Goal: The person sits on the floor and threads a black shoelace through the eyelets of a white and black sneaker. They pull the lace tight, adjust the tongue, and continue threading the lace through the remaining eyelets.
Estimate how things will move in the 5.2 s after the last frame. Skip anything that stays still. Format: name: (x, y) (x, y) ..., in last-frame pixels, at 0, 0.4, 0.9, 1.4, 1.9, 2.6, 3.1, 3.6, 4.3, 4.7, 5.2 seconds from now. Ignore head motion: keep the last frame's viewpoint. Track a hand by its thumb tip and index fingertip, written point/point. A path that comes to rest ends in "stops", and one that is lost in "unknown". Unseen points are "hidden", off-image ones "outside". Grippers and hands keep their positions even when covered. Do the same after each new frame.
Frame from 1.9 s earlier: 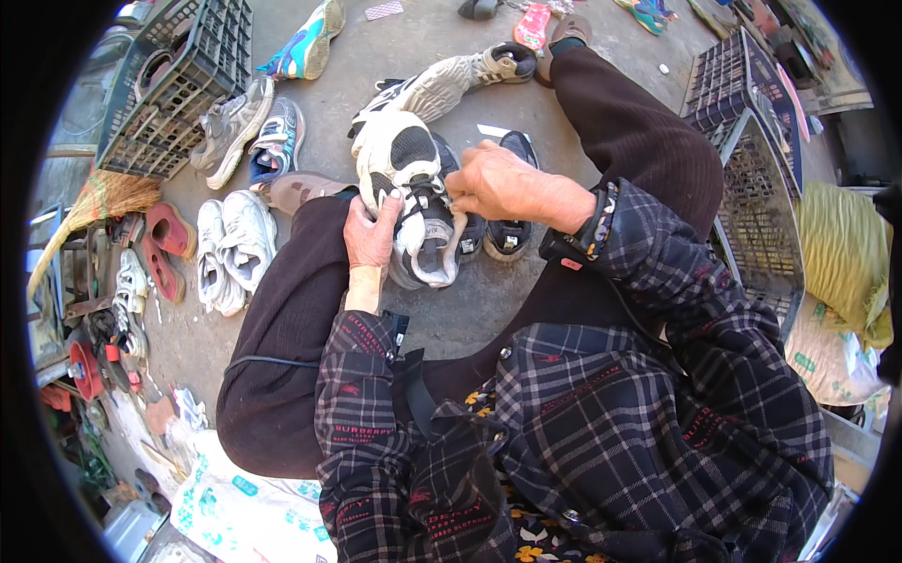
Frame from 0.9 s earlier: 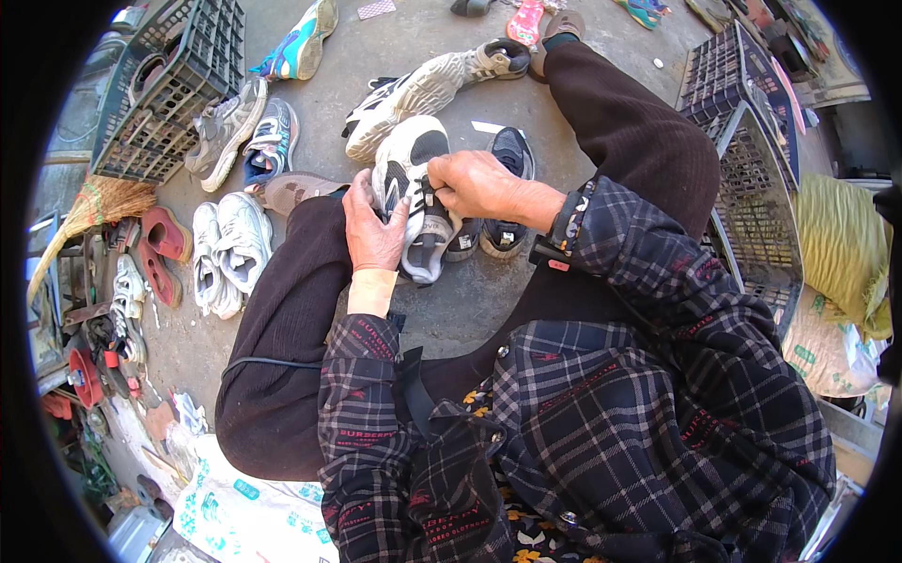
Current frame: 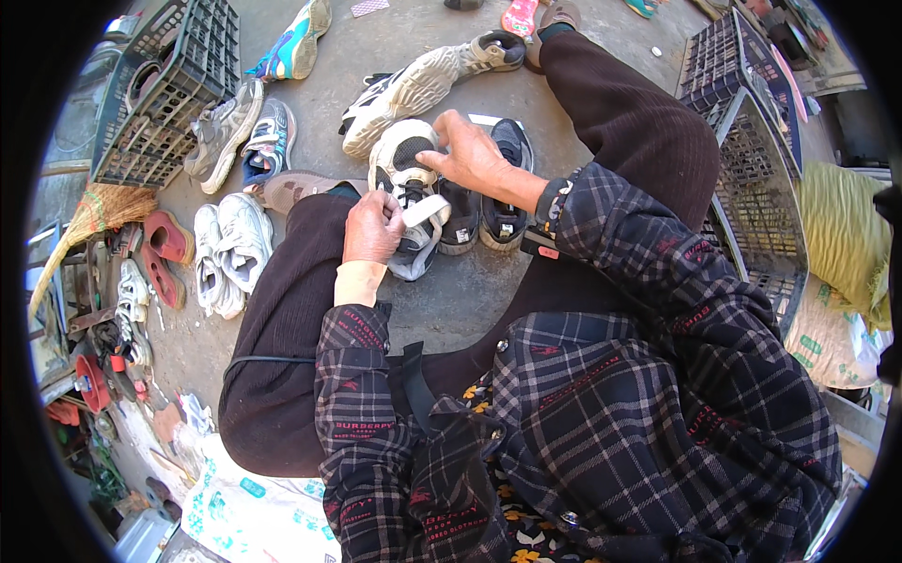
white and black sneaker: (407, 194) (408, 199) (410, 200) (409, 205) (408, 207) (409, 211) stops
black shoelace: (409, 191) (409, 191) (408, 200) (408, 209) (407, 207) (405, 210) (406, 209) (407, 211) (396, 225) (397, 220) (402, 213)
left hand: (399, 216)/(393, 210) (393, 212)/(386, 203) (391, 217)/(393, 204) (389, 217)/(388, 215) (377, 210)/(380, 216) (393, 215)/(389, 214) (390, 207)/(391, 209) (398, 225)/(393, 216) (389, 233)/(382, 228) stops
right hand: (423, 153)/(441, 130) (423, 163)/(438, 138) (403, 221)/(405, 217) (426, 213)/(428, 195) (436, 217)/(423, 195) (427, 214)/(428, 204) (436, 218)/(436, 208) (437, 216)/(434, 207) (407, 227)/(401, 217) (407, 209)/(407, 207) (410, 198)/(410, 195)

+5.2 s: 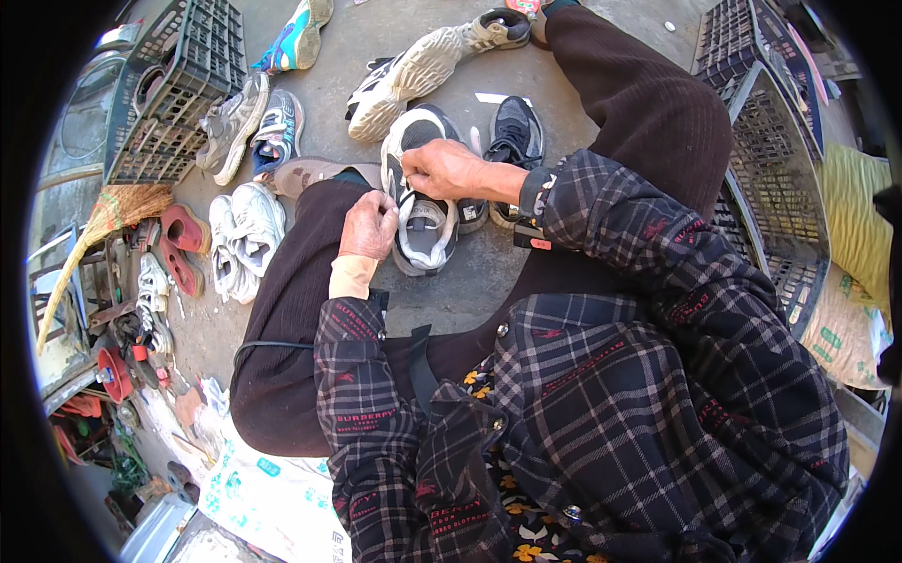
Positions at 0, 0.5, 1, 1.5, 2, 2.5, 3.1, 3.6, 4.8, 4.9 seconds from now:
white and black sneaker: (419, 197) (419, 190) (417, 195) (419, 196) (421, 193) (416, 185) (422, 177) (425, 191) stops
black shoelace: (409, 194) (420, 205) (448, 226) (454, 232) (449, 232) (417, 188) (436, 151) (414, 178) (424, 168) (419, 173)
left hand: (393, 208)/(388, 209) (447, 246)/(446, 240) (405, 206)/(389, 202) (406, 211)/(400, 199) (406, 209)/(401, 197) (406, 208)/(401, 195) (404, 206)/(401, 193) (408, 203)/(406, 189) (405, 208)/(394, 198) (408, 208)/(398, 197)
right hand: (414, 178)/(414, 176) (413, 181)/(415, 178) (411, 182)/(415, 185) (402, 176)/(410, 171) (419, 184)/(431, 178) (427, 196)/(441, 196) (461, 90)/(463, 82) (425, 176)/(412, 172) (439, 169)/(435, 160) (431, 174)/(419, 165)

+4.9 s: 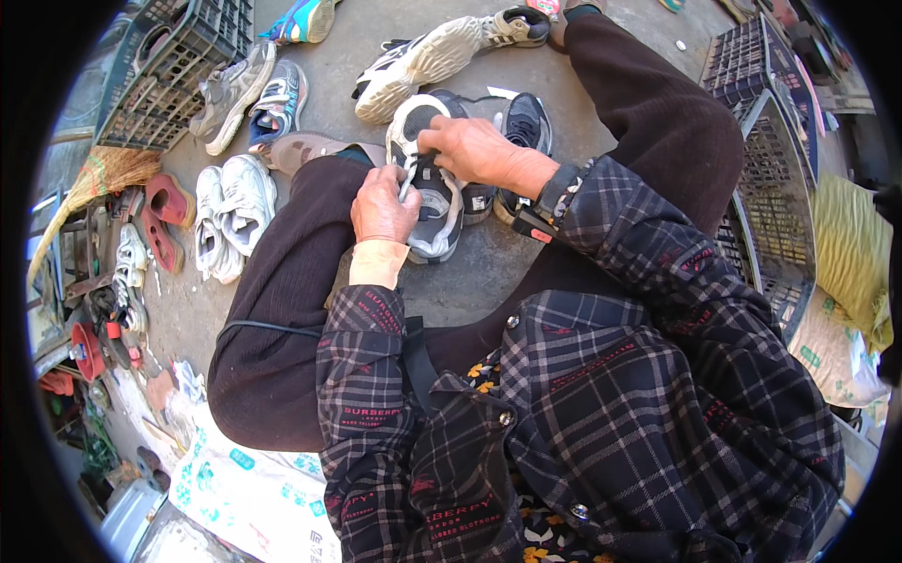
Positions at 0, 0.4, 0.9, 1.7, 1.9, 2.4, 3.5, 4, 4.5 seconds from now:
black shoelace: (427, 158) (421, 162) (416, 171) (422, 177) (423, 174) (426, 172) (418, 163) (432, 150) (454, 152)
left hand: (411, 193)/(402, 181) (410, 192)/(402, 179) (420, 171)/(407, 167) (385, 160)/(398, 170) (389, 162)/(396, 171) (406, 204)/(385, 183) (399, 196)/(388, 182) (398, 196)/(385, 183) (393, 190)/(386, 181)
right hand: (440, 160)/(428, 149) (432, 157)/(422, 151) (417, 168)/(413, 161) (449, 185)/(447, 182) (444, 177)/(442, 176) (445, 169)/(452, 164) (439, 161)/(437, 166) (461, 121)/(456, 136) (476, 134)/(487, 139)

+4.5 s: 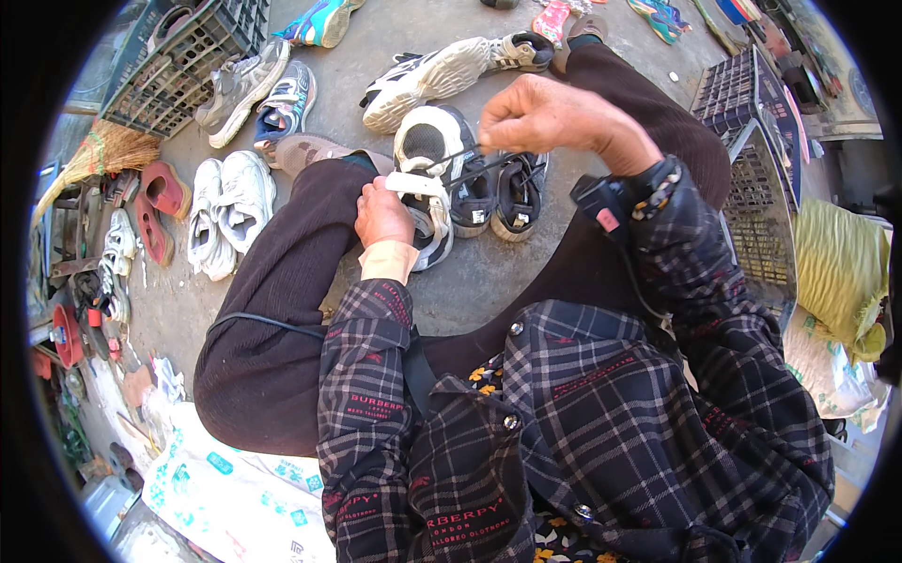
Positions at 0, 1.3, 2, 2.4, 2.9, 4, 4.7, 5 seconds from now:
black shoelace: (465, 162) (435, 173) (426, 178) (412, 181) (430, 160) (421, 180) (415, 141) (460, 138)
left hand: (394, 198)/(388, 189) (402, 211)/(388, 195) (407, 205)/(393, 192) (407, 199)/(400, 184) (415, 200)/(411, 185) stops
right hand: (488, 146)/(497, 152) (463, 191)/(460, 184) (457, 188)/(455, 187) (422, 177)/(418, 171) (431, 149)/(429, 142) (428, 176)/(417, 171) (420, 99)/(411, 94) (478, 93)/(473, 94)

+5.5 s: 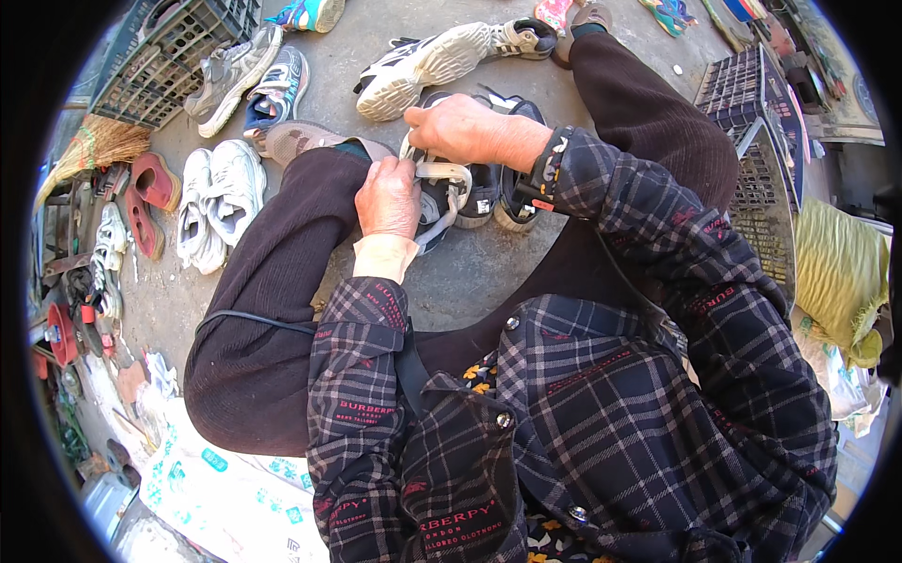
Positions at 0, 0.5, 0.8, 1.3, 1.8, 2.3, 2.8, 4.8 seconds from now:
black shoelace: (424, 155) (446, 86) (438, 99) (438, 99) (420, 112) (417, 115) (299, 179) hidden
right hand: (438, 153)/(427, 145) outside (432, 202)/(422, 184) (460, 169)/(457, 153) (446, 167)/(445, 158) (443, 168)/(445, 161) (436, 165)/(442, 160) unknown

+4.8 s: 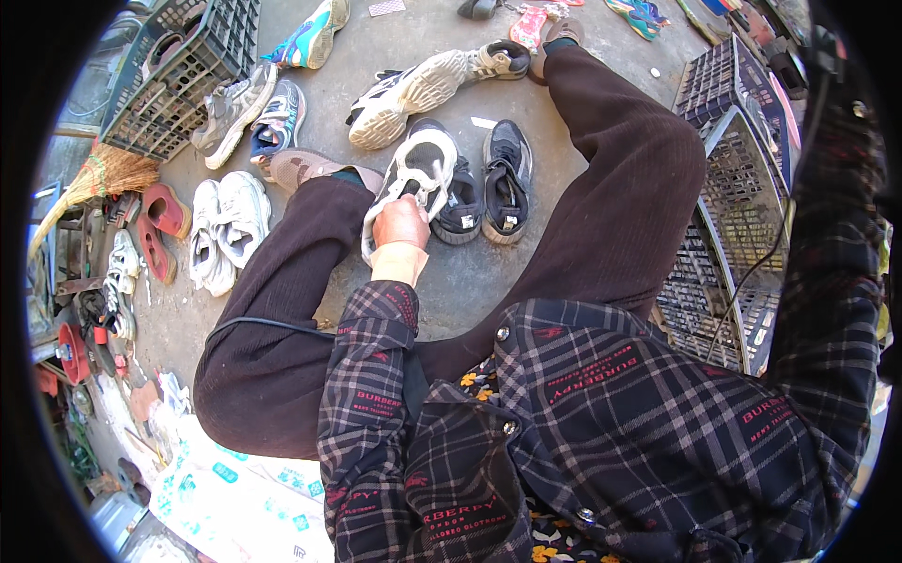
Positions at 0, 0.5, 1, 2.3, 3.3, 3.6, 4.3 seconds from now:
white and black sneaker: (416, 180) (414, 185) (411, 187) (401, 100) (403, 96) (401, 102) (421, 103)
black shoelace: hidden (555, 39) (535, 93) (518, 98) stops
left hand: (419, 209)/(414, 210) (398, 220)/(399, 236) (390, 218)/(389, 218) (354, 163)/(372, 126) (353, 164)/(337, 148) (408, 168)/(387, 147) (412, 166)/(428, 151)

